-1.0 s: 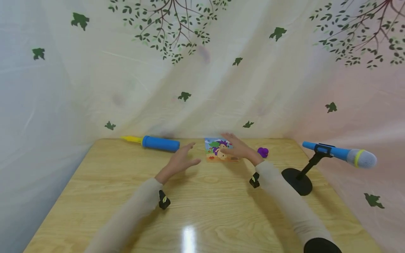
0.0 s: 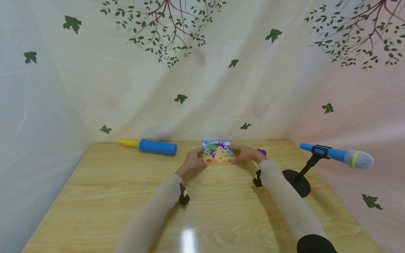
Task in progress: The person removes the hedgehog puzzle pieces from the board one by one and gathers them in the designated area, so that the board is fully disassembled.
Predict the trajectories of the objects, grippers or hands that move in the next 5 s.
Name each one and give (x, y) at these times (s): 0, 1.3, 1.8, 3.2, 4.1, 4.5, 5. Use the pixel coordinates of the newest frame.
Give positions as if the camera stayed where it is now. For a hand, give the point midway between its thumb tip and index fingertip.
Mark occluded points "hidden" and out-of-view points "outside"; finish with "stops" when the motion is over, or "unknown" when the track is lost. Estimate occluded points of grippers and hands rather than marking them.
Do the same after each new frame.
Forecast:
hedgehog puzzle board: (219, 153) (196, 177) (190, 181) stops
blue and green corner puzzle piece: (208, 144) (183, 167) (177, 170) stops
purple and green puzzle piece: (218, 144) (194, 167) (189, 170) stops
blue corner puzzle piece with red spot: (228, 144) (206, 167) (201, 169) stops
left hand: (206, 157) (182, 187) (175, 192) (174, 187) (181, 170) stops
right hand: (230, 153) (209, 178) (204, 182) (207, 179) stops

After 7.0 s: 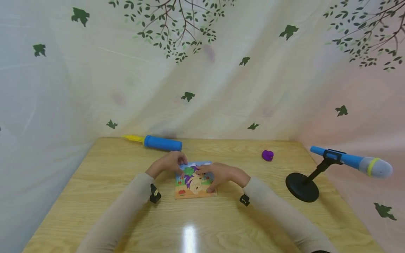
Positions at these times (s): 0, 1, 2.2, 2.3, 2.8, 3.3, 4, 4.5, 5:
blue and green corner puzzle piece: (184, 167) (184, 167) (184, 166) (184, 168) (182, 169) (155, 163) (117, 170) stops
left hand: (185, 169) (186, 169) (187, 167) (186, 167) (184, 170) (158, 164) (119, 171) (120, 174) (123, 169)

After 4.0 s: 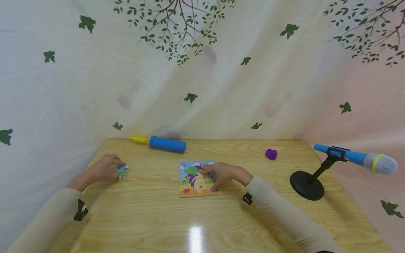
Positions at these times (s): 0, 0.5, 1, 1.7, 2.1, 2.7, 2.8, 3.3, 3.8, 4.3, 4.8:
left hand: (124, 172) (125, 174) (128, 169) (178, 159) (194, 164) (200, 168) stops

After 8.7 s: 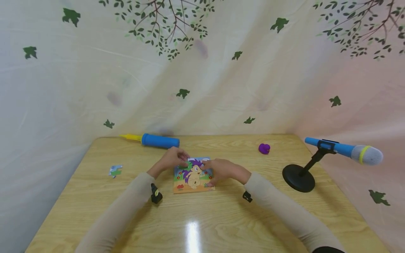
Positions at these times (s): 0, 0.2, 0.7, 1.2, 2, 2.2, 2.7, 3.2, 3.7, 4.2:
purple and green puzzle piece: (194, 162) (194, 162) (193, 162) (193, 163) (194, 163) (194, 162) (193, 162) (176, 148) (139, 166) (136, 169)
left hand: (189, 161) (189, 160) (188, 159) (189, 161) (189, 162) (189, 161) (189, 161) (171, 147) (137, 161) (132, 167)

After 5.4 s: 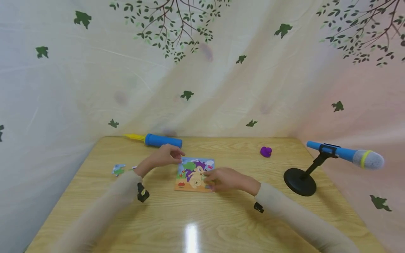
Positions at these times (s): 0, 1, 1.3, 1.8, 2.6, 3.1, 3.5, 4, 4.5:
blue corner puzzle piece with red spot: (209, 164) (208, 165) (208, 165) (208, 164) (197, 160) (175, 158) (155, 168) stops
left hand: (184, 159) (204, 164) (205, 164) (207, 164) (195, 155) (173, 155) (154, 165) (153, 166) (156, 162)

